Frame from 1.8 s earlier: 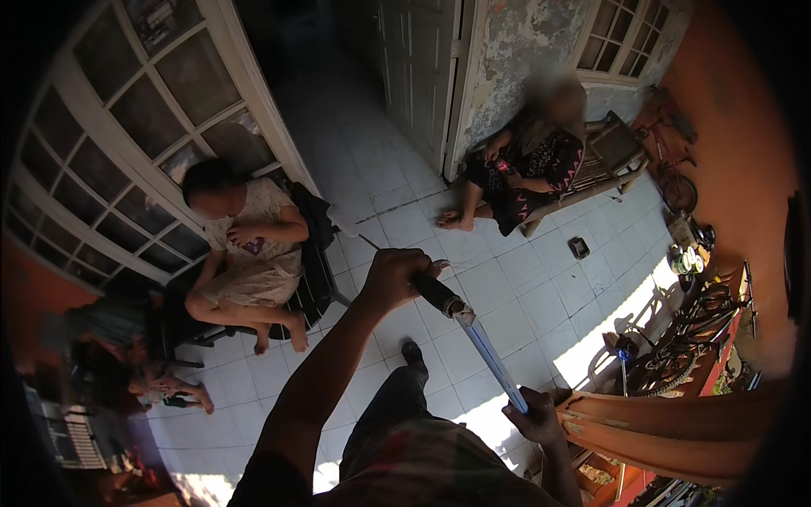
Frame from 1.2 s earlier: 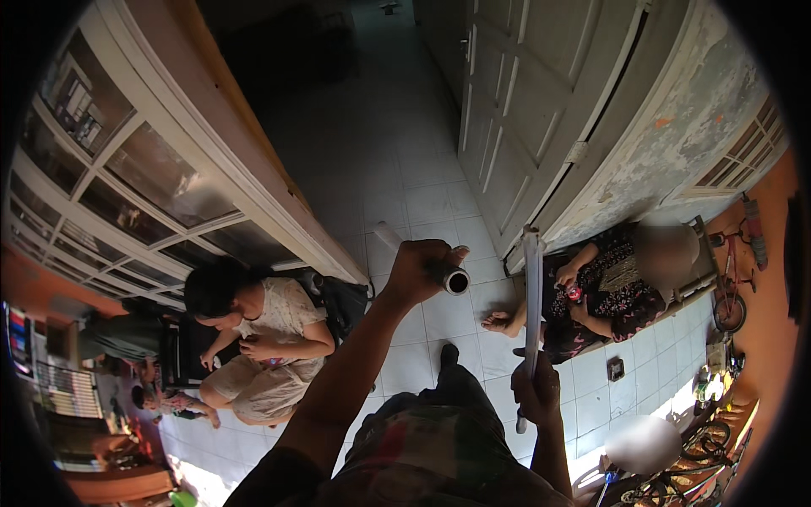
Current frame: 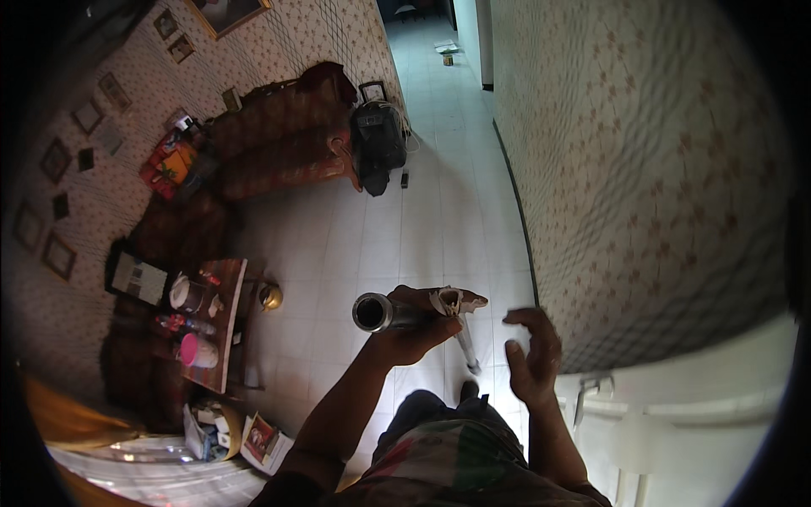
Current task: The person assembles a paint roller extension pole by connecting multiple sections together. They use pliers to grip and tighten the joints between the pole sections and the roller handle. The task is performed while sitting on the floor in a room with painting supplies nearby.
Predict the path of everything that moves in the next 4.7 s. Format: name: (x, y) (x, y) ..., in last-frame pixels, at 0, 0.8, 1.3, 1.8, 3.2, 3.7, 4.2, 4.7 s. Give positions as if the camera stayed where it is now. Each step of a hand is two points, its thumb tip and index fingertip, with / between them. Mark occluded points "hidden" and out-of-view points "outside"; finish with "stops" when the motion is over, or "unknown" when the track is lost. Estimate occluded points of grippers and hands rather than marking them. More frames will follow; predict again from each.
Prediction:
paint roller with black handle: (393, 311) (435, 58) (446, 25) (444, 15) (419, 1) (417, 2) stops
light blue extension pole: (463, 336) (451, 42) (457, 9) (450, 5) outside outside (421, 4) (419, 0)
left hand: (460, 323)/(461, 313) (444, 58)/(453, 59) (447, 20)/(453, 32) (444, 12)/(449, 20) (424, 5)/(425, 4) (421, 5)/(420, 5) (413, 6)/(413, 6) (413, 5)/(413, 5)
right hand: (500, 344)/(512, 318) (468, 34)/(473, 34) (453, 12)/(456, 7) (447, 8)/(451, 3) (428, 1)/(431, 1) (425, 1)/(427, 3) (418, 4)/(420, 6) (418, 1)/(416, 3)

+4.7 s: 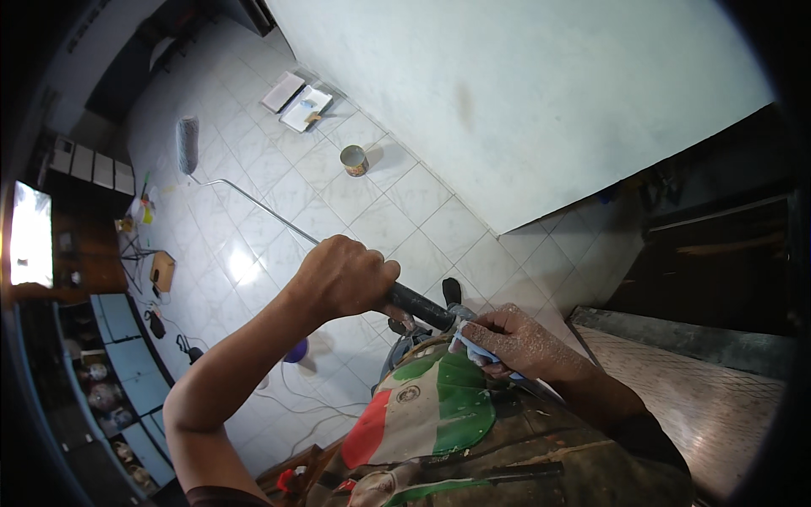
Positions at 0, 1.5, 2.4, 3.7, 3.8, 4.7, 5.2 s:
paint roller with black handle: (314, 242) (320, 197) (455, 263) (267, 172) (254, 166) (144, 112) (113, 109)
light blue extension pole: (513, 373) (564, 327) (604, 315) (536, 233) (522, 226) (204, 82) (159, 69)
left hand: (398, 319)/(364, 281) (425, 291)/(364, 245) (528, 323)/(468, 276) (397, 234)/(336, 207) (378, 225)/(319, 200) (176, 106)/(163, 110) (135, 99)/(129, 106)
right hand: (463, 328)/(462, 356) (508, 306)/(514, 302) (581, 319)/(578, 307) (427, 236)/(424, 232) (408, 227)/(410, 223) (190, 94)/(196, 90) (149, 86)/(152, 81)

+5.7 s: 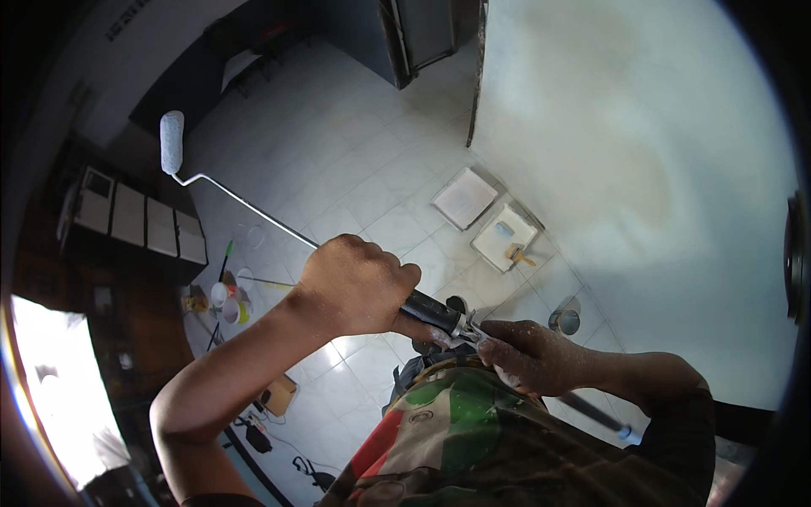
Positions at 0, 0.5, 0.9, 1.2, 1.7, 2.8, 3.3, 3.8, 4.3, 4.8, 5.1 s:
paint roller with black handle: (308, 243) (313, 186) (319, 135) (359, 96) outside outside (371, 3) outside outside outside outside
light blue extension pole: (564, 397) (553, 342) (520, 317) (521, 302) (499, 143) (391, 109) (453, 58) (465, 8) (481, 9) (560, 87) (524, 124)
left hand: (423, 340)/(380, 291) (414, 289)/(367, 238) (429, 253)/(399, 212) (446, 178)/(430, 171) outside outside (378, 47)/(406, 41) (461, 18)/(484, 24) (480, 0)/(493, 25) outside outside
right hand: (484, 343)/(492, 356) (467, 289)/(474, 304) (474, 277)/(474, 285) (476, 262)/(477, 247) (461, 137)/(478, 131) (381, 111)/(392, 128) outside (446, 123)/(488, 134) (442, 196)/(470, 210) (436, 285)/(467, 255) (465, 280)/(486, 245)

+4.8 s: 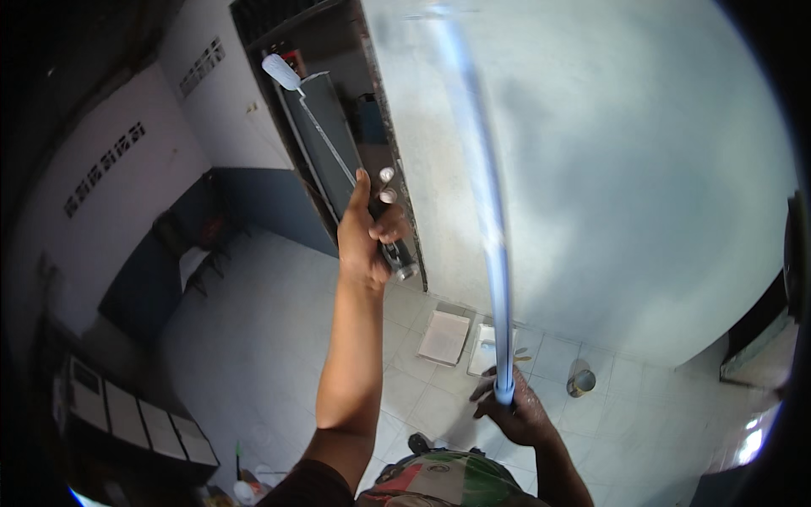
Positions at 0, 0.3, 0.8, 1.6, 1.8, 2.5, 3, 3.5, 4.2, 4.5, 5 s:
paint roller with black handle: (348, 175) (333, 206) (330, 199) (342, 146) (361, 124) (409, 136) (431, 127) (460, 136) (451, 146) (370, 233) (205, 353)
light blue extension pole: (495, 234) (486, 276) (474, 328) (501, 361) (506, 359) (516, 350) (502, 368) (519, 378) (529, 371) (497, 386) (502, 365)
left hand: (361, 172)/(386, 181) (340, 186)/(341, 193) (337, 177)/(333, 190) (355, 130)/(384, 141) (366, 115)/(396, 140) (420, 149)/(455, 184) (427, 136)/(449, 181) (454, 143)/(483, 195) (455, 149)/(492, 171) (380, 237)/(406, 263) (215, 351)/(240, 370)
right hand: (478, 407)/(489, 377) (498, 391)/(497, 364) (503, 424)/(510, 395) (538, 459)/(547, 423) (534, 455)/(536, 429) (542, 413)/(543, 410) (527, 422)/(510, 444) (522, 416)/(518, 426) (533, 396)/(533, 405) (501, 401)/(508, 415) (501, 372)/(506, 386)

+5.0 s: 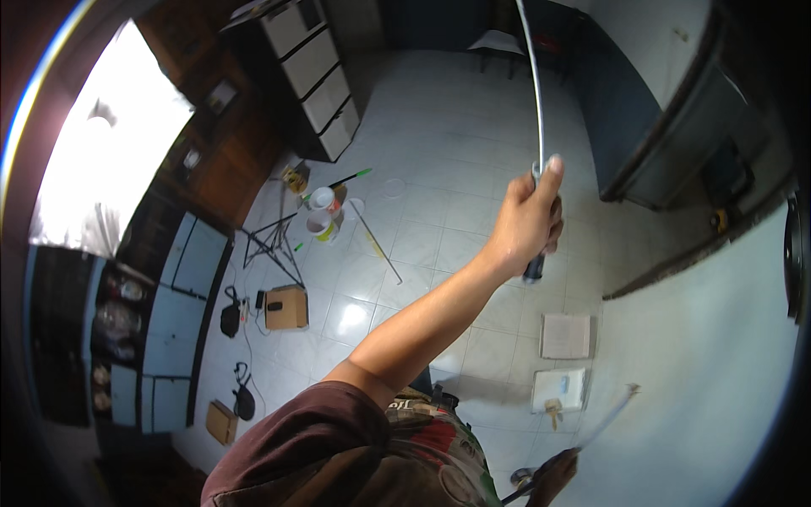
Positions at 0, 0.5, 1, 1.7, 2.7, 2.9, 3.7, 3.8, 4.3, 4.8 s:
paint roller with black handle: (541, 139) (407, 177) (372, 163) (324, 244) (380, 208) (403, 186) (439, 152) (431, 150) (405, 147) (407, 146)
light blue extension pole: (580, 446) (540, 279) (406, 206) (364, 220) (398, 181) (402, 166) (424, 143) (420, 145) (397, 139) (396, 137)
left hand: (554, 155)/(544, 199) (410, 244)/(389, 255) (386, 232)/(381, 228) (392, 252)/(390, 258) (426, 168)/(426, 172) (430, 151)/(432, 155) (426, 110)/(430, 109) (418, 111)/(424, 111) (394, 112)/(396, 112) (394, 110)/(396, 110)
right hand: (575, 449)/(558, 454) (590, 250)/(567, 256) (425, 176)/(414, 189) (355, 217)/(365, 227) (402, 110)/(402, 107) (401, 102)/(403, 100) (304, 160)/(303, 161) (298, 168)/(298, 169) (295, 179)/(294, 175) (291, 171)/(289, 170)

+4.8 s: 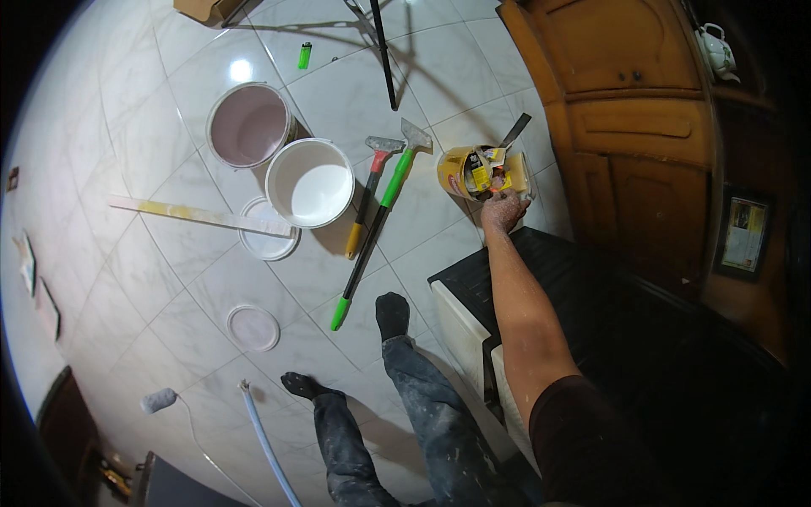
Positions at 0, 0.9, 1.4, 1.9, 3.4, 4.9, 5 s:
paint roller with black handle: (209, 460) (157, 449) (108, 438) (61, 373) (61, 304) stops
light blue extension pole: (271, 459) (191, 447) (117, 440) (66, 374) (62, 293) (97, 294) (97, 293)
orange-handled pliers: (498, 188) (410, 291) (183, 441) (71, 381) (53, 250) (66, 243) (71, 240)
left hand: outside (218, 494)/(215, 492) (141, 476)/(140, 473) (83, 416)/(84, 415) (69, 310)/(71, 290) (95, 322)/(99, 322) (95, 321)/(99, 321)
right hand: (499, 193)/(506, 191) (453, 296)/(458, 300) (197, 469)/(204, 444) (70, 385)/(78, 391) (51, 256)/(56, 246) (72, 258)/(67, 241) (77, 258)/(73, 243)

